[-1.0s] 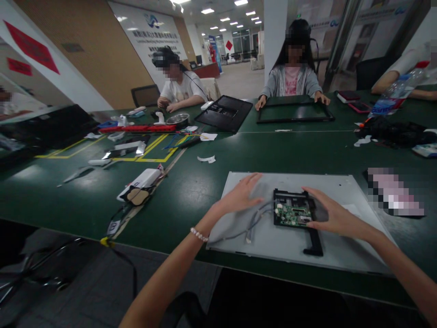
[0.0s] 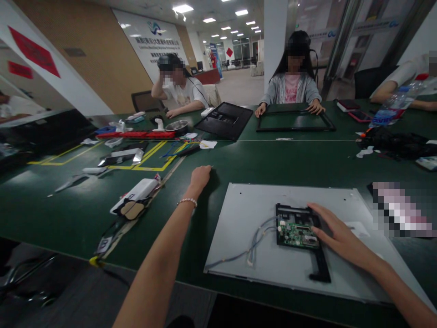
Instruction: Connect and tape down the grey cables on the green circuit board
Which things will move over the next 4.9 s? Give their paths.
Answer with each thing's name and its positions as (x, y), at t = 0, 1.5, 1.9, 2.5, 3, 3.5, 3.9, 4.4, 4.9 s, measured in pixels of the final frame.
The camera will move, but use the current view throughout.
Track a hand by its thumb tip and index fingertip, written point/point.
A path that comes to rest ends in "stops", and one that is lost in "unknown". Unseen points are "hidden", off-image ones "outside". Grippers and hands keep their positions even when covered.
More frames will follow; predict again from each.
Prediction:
long white tape strip: hidden (227, 206) (230, 214) (231, 212) (231, 212) (231, 212) (231, 212) (236, 215) (234, 212)
short white tape piece: (214, 177) (214, 177) (231, 197) (309, 204) (303, 206) stops
left hand: (207, 171)/(210, 171) (234, 217)/(240, 213) (229, 223)/(238, 220) (254, 238)/(263, 224) (293, 251)/(293, 228) (294, 249)/(293, 226) (294, 249)/(293, 226) (244, 220)/(244, 207) (225, 211)/(228, 206)
right hand: (316, 229)/(310, 206) (253, 212)/(247, 201) (227, 209)/(225, 199) (300, 201)/(294, 201) (308, 211)/(301, 211) (307, 210)/(301, 210) (308, 210)/(301, 210) (311, 210)/(303, 207) (315, 211)/(307, 208)

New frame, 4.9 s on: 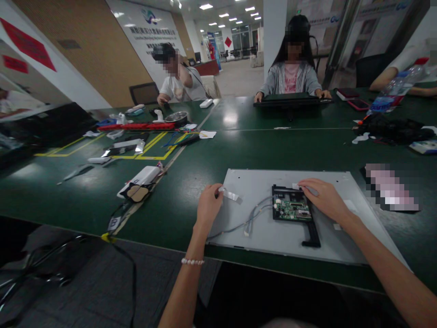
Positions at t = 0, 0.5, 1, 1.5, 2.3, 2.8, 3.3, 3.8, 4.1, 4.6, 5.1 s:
grey metal display panel: (299, 213) (299, 213) (299, 213) (299, 213) (299, 213) (299, 213) (299, 213) (299, 213) (298, 213) (287, 212) (282, 210)
long white tape strip: (231, 195) (251, 205) (256, 209) (258, 209) (254, 207) (256, 209) (257, 211) (258, 212) (257, 212) (249, 210) (241, 204)
left hand: (221, 192)/(225, 188) (239, 196)/(243, 196) (249, 205)/(253, 198) (257, 219)/(261, 214) (255, 221)/(260, 212) (255, 219)/(257, 210) (256, 217)/(256, 207) (254, 217)/(255, 209) (251, 217)/(253, 209) stops
right hand: (304, 189)/(298, 187) (291, 209)/(280, 201) (267, 236)/(254, 226) (267, 239)/(254, 230) (267, 238)/(258, 229) (269, 238)/(259, 231) (273, 244)/(261, 236) (384, 237)/(382, 219) (381, 240)/(382, 226) (369, 236)/(369, 224) (349, 222)/(350, 202)

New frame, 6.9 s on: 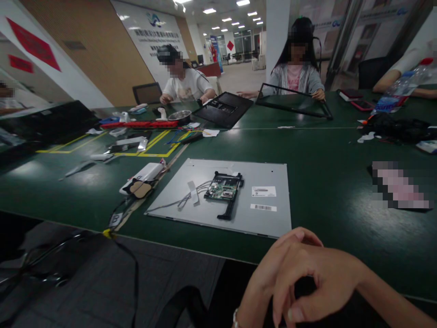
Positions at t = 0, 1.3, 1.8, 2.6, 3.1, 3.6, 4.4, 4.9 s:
green circuit board in black bracket: (223, 189) (223, 189) (223, 189) (223, 189) (216, 179) (203, 168) (199, 166) (195, 166)
right hand: outside (270, 310)/(245, 316) (263, 299)/(238, 304) (272, 213)/(263, 207) (273, 209)/(270, 193) stops

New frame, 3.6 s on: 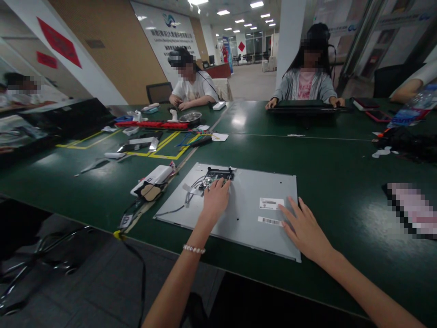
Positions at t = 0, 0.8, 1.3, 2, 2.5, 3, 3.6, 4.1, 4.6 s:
grey metal display panel: (236, 203) (236, 203) (236, 204) (236, 205) (236, 206) (236, 206) (236, 203) (238, 204) (248, 210)
long white tape strip: (190, 190) (190, 190) (190, 190) (190, 190) (192, 190) (188, 166) (215, 156) stops
left hand: (225, 191)/(230, 182) (246, 169)/(236, 166) (242, 161)/(230, 161) (208, 161)/(211, 158) (191, 186)/(188, 181) (178, 163)/(178, 165) (203, 161)/(203, 162) unknown
right hand: (284, 224)/(281, 207) (283, 222)/(280, 205) (283, 223)/(280, 206) (284, 223)/(280, 207) (284, 224)/(280, 207) (284, 224)/(280, 207) (283, 222)/(279, 205) (299, 205)/(300, 189) (325, 208)/(324, 193)

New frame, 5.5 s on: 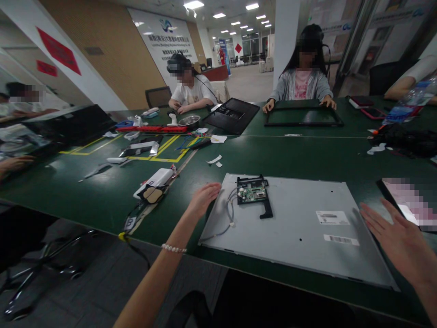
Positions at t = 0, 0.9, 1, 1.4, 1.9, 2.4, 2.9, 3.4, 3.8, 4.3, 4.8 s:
grey metal display panel: (290, 221) (304, 221) (305, 222) (304, 221) (308, 222) stops
green circuit board in black bracket: (253, 191) (269, 195) (275, 199) (291, 209) (296, 212) stops
long white tape strip: (214, 160) (214, 160) (214, 160) (214, 160) (214, 160) (214, 160) (219, 159) (220, 159) (221, 160) (226, 168) (247, 188)
short white tape piece: (219, 164) (219, 164) (219, 164) (219, 164) (219, 164) (219, 164) (219, 164) hidden hidden hidden (240, 179)
left hand: (219, 188)/(220, 186) (262, 208)/(262, 176) (268, 212)/(269, 179) (282, 225)/(285, 187) (283, 232)/(286, 189) (263, 196)/(263, 171) (224, 166)/(220, 162) (220, 165)/(220, 169) (219, 168)/(221, 169) (220, 172)/(223, 172) (239, 189)/(243, 184)
right hand: (393, 221)/(380, 199) (353, 229)/(351, 209) (353, 229)/(352, 209) (353, 229)/(352, 209) (351, 224)/(349, 203) (313, 205)/(307, 186) (319, 196)/(311, 184) (315, 200)/(309, 186) (315, 201)/(308, 188) stops

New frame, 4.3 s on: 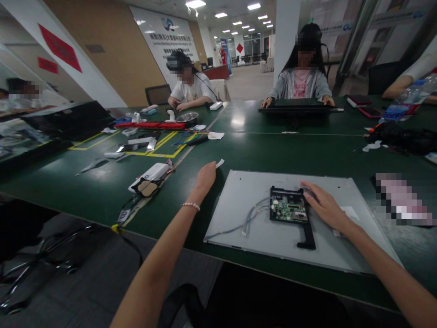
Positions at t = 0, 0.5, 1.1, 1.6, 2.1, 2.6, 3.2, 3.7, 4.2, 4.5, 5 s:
long white tape strip: (220, 163) (239, 182) (237, 188) stops
short white tape piece: hidden (233, 173) (270, 193) (281, 194) (292, 194) (305, 194) (297, 190) stops
left hand: (214, 167)/(218, 167) (231, 183)/(236, 179) (262, 200)/(268, 195) (296, 206)/(297, 202) (296, 205)/(297, 204) (283, 218)/(279, 202) (284, 219)/(284, 204) (278, 218)/(279, 202) (236, 183)/(245, 176) (235, 184)/(239, 183) (238, 186)/(243, 184)
right hand: (306, 196)/(301, 182) (307, 198)/(300, 185) (308, 200)/(300, 187) (307, 206)/(301, 201) (306, 208)/(301, 207) (311, 197)/(307, 196) (302, 192)/(297, 191) (302, 194)/(297, 192) (306, 191)/(300, 189) stops

